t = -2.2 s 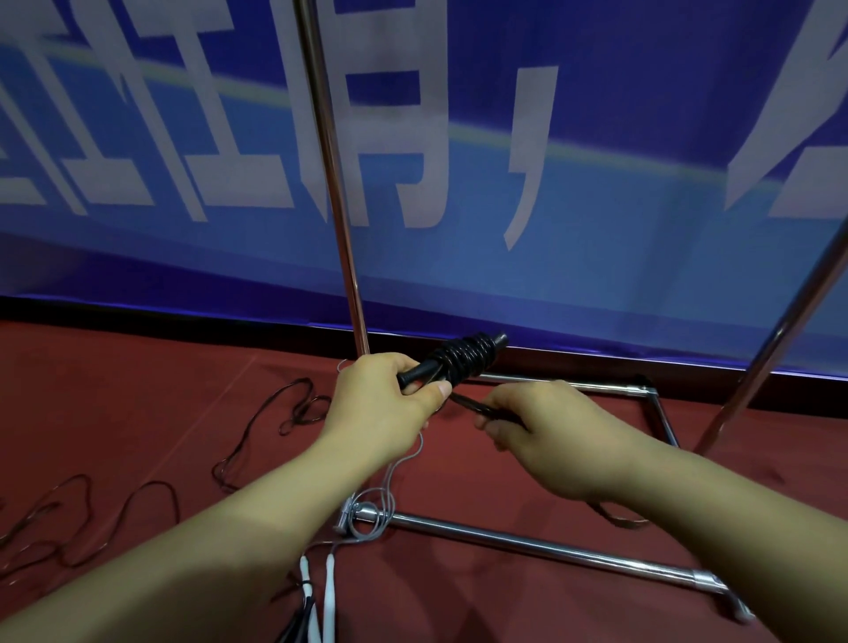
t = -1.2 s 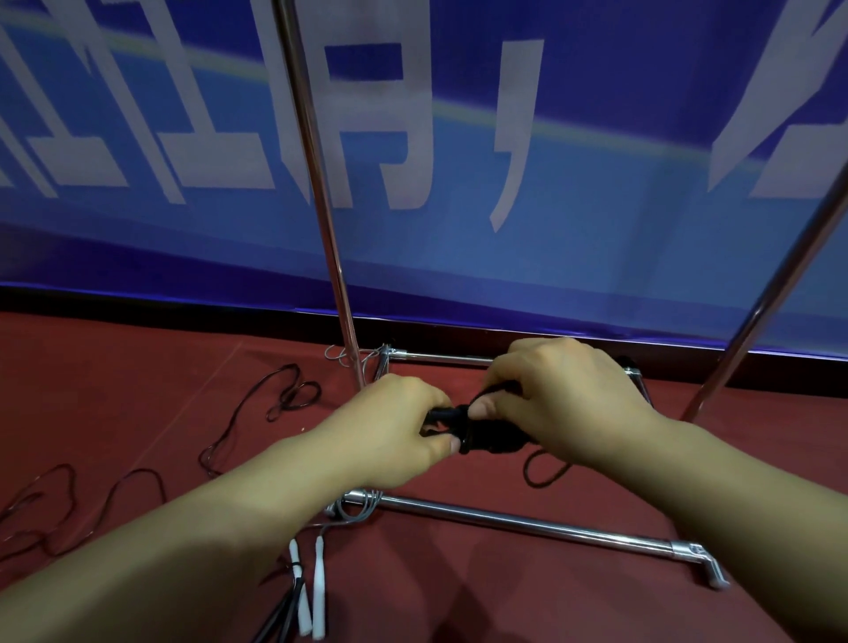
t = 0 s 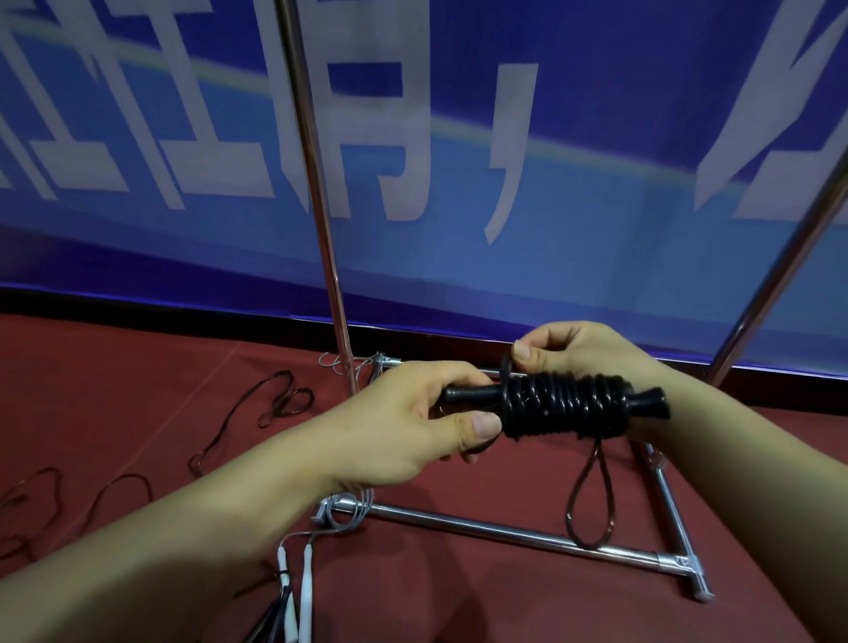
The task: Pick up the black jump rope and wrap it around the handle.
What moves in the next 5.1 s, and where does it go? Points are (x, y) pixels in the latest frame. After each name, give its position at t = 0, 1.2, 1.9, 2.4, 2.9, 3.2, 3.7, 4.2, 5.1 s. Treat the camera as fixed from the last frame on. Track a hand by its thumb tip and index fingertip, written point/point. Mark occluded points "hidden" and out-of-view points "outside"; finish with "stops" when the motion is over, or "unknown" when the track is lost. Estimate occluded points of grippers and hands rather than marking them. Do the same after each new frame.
black jump rope: (556, 404) (435, 371) (433, 421) (479, 475) (503, 466) (513, 462) (496, 428) (482, 398) (416, 380)
left hand: (496, 419)/(499, 415) (419, 382)/(407, 399) (416, 423)/(399, 424) (441, 452)/(432, 460) (458, 438)/(461, 446) (458, 427)/(457, 432) unknown
right hand: (507, 353)/(510, 363) (445, 425)/(484, 446) (459, 415)/(489, 432) (462, 401)/(489, 405) (481, 391)/(513, 408) (478, 388)/(520, 410) unknown

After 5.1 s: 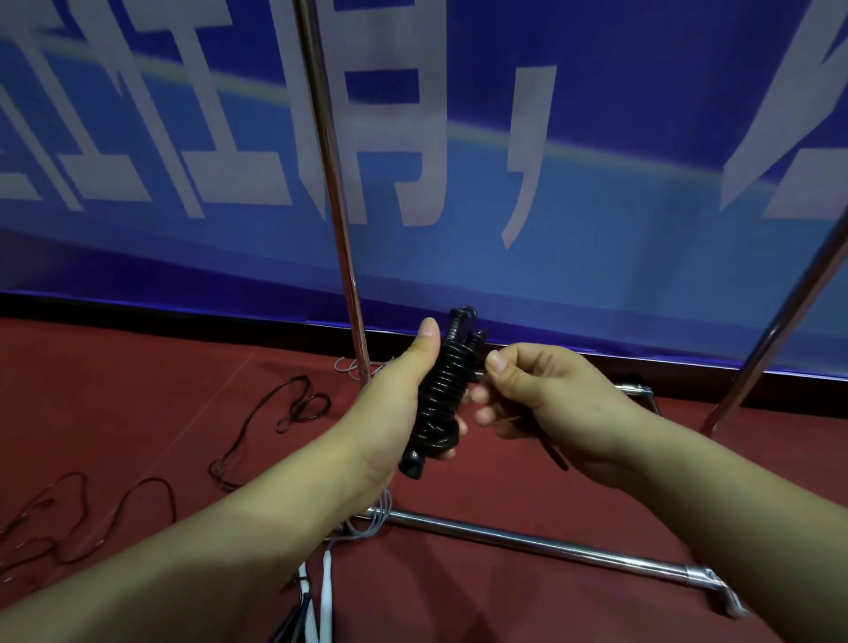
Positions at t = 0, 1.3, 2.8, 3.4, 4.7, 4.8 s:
black jump rope: (443, 390) (462, 414) (452, 419) (461, 397) (466, 395) (466, 390)
left hand: (438, 322)/(491, 370) (482, 371)/(495, 387) (501, 395)/(483, 391) (467, 338)/(485, 364) (488, 362)/(487, 353) (484, 349)/(499, 350)
right hand: (481, 356)/(481, 383) (494, 378)/(473, 359) (499, 397)/(498, 387) (478, 365)/(478, 361) (515, 366)/(495, 356) (518, 362)/(497, 355)

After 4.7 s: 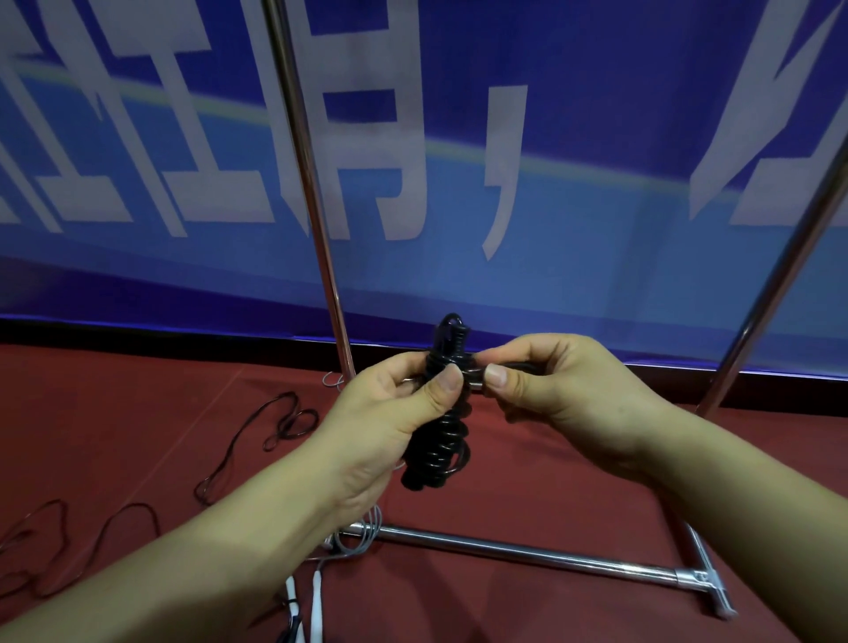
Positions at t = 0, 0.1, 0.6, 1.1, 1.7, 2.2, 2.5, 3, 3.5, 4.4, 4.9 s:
black jump rope: (441, 408) (441, 404) (429, 417) (421, 414) (429, 432) (436, 445) (436, 451) (445, 451) (444, 453) (437, 456) (429, 463)
left hand: (461, 376)/(463, 366) (456, 362)/(474, 362) (468, 346)/(475, 374) (446, 345)/(462, 373) (437, 330)/(495, 381) (468, 356)/(486, 387) (465, 363)/(486, 397) (475, 369)/(496, 406) (487, 379)/(493, 411) (474, 376)/(477, 408) (498, 387)/(485, 413)
right hand: (486, 379)/(468, 369) (489, 375)/(470, 368) (480, 347)/(473, 378) (476, 341)/(454, 366) (464, 378)/(466, 361) (477, 361)/(476, 357) (471, 355)/(455, 343) (480, 363)/(465, 375) (483, 354)/(469, 366) (498, 382)/(500, 385) (477, 376)/(478, 384)

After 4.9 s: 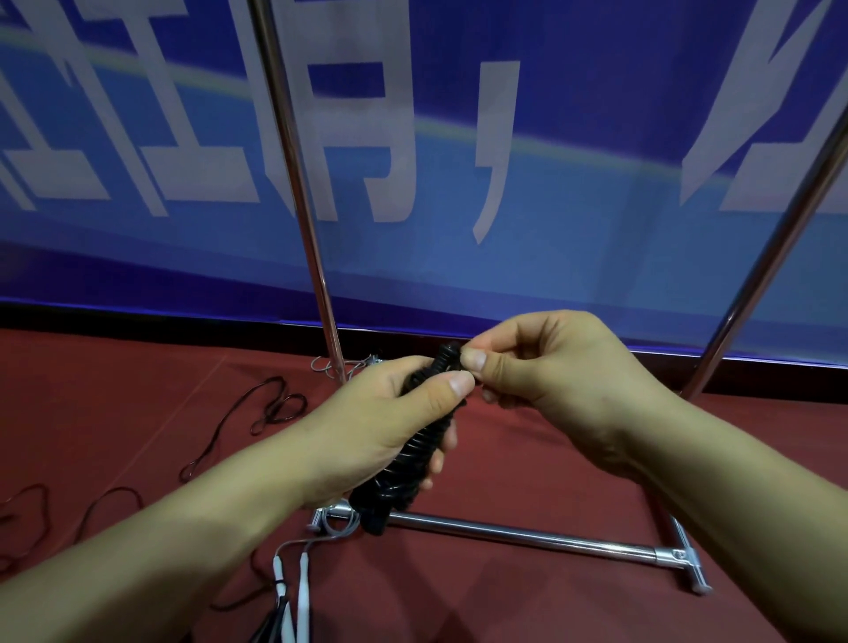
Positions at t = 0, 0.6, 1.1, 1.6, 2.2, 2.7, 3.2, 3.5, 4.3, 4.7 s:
black jump rope: (411, 444) (412, 443) (420, 441) (418, 446) (401, 420) (443, 386) (479, 224) (548, 49) outside outside
left hand: (481, 368)/(469, 394) (465, 369)/(456, 393) (465, 362)/(460, 407) (466, 359)/(459, 392) (438, 355)/(439, 379) (500, 390)/(466, 391) (543, 197)/(513, 222) outside/(601, 41) outside outside
right hand: (460, 357)/(462, 365) (450, 348)/(448, 349) (460, 335)/(455, 363) (447, 322)/(463, 359) (464, 306)/(447, 355) (461, 341)/(467, 362) (541, 165)/(540, 175) outside outside outside

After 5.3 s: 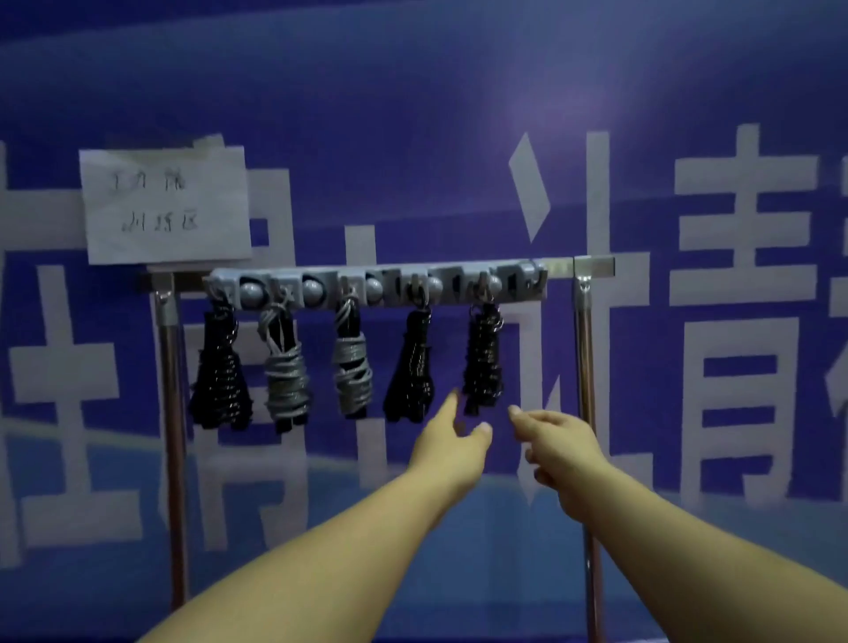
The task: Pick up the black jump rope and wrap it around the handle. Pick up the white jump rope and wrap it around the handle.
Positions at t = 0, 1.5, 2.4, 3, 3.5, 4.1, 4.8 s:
left hand: (488, 423)/(461, 394) outside outside outside outside outside outside
right hand: (510, 408)/(511, 424) outside outside outside outside outside outside

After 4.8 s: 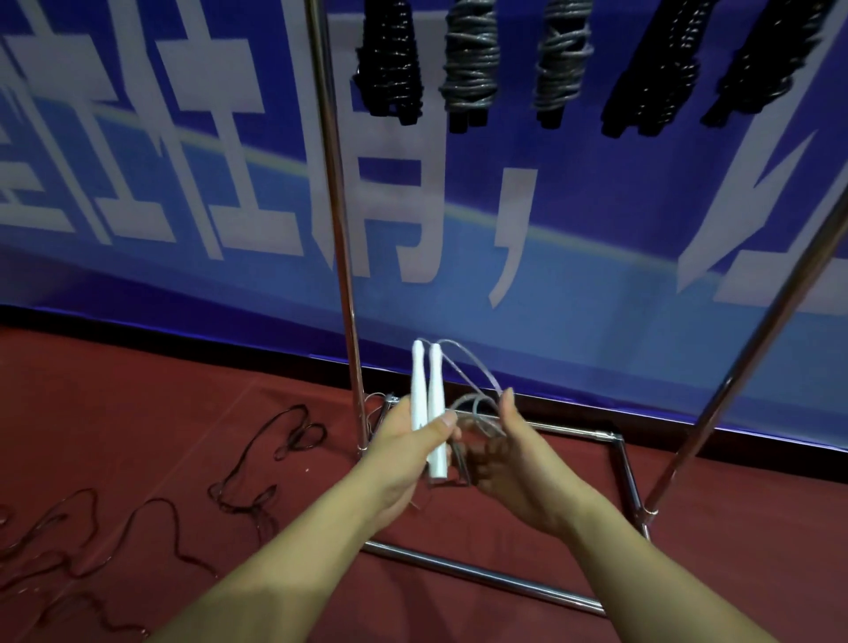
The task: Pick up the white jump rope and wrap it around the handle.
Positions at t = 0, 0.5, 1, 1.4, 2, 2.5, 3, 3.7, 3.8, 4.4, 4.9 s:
white-handled jump rope with grey cord: (428, 406) (348, 387) (384, 402) (440, 449) (438, 412) (407, 405) (398, 406) (329, 382) (345, 387) (443, 473) (451, 429)
left hand: (451, 416)/(450, 412) (374, 385)/(371, 379) (411, 417)/(407, 398) (450, 465)/(459, 457) (391, 382)/(416, 394) (427, 409)/(440, 408) (406, 401)/(420, 396) (343, 377)/(348, 375) (357, 386)/(363, 386) (458, 452)/(467, 465) (444, 443)/(450, 443)
right hand: (496, 389)/(438, 425) (478, 468)/(508, 489) (512, 405)/(507, 416) (492, 381)/(470, 374) (484, 397)/(473, 415) (447, 424)/(427, 433) (442, 438)/(425, 455) (476, 428)/(489, 477) (487, 416)/(497, 458) (469, 406)/(472, 435) (469, 429)/(469, 423)

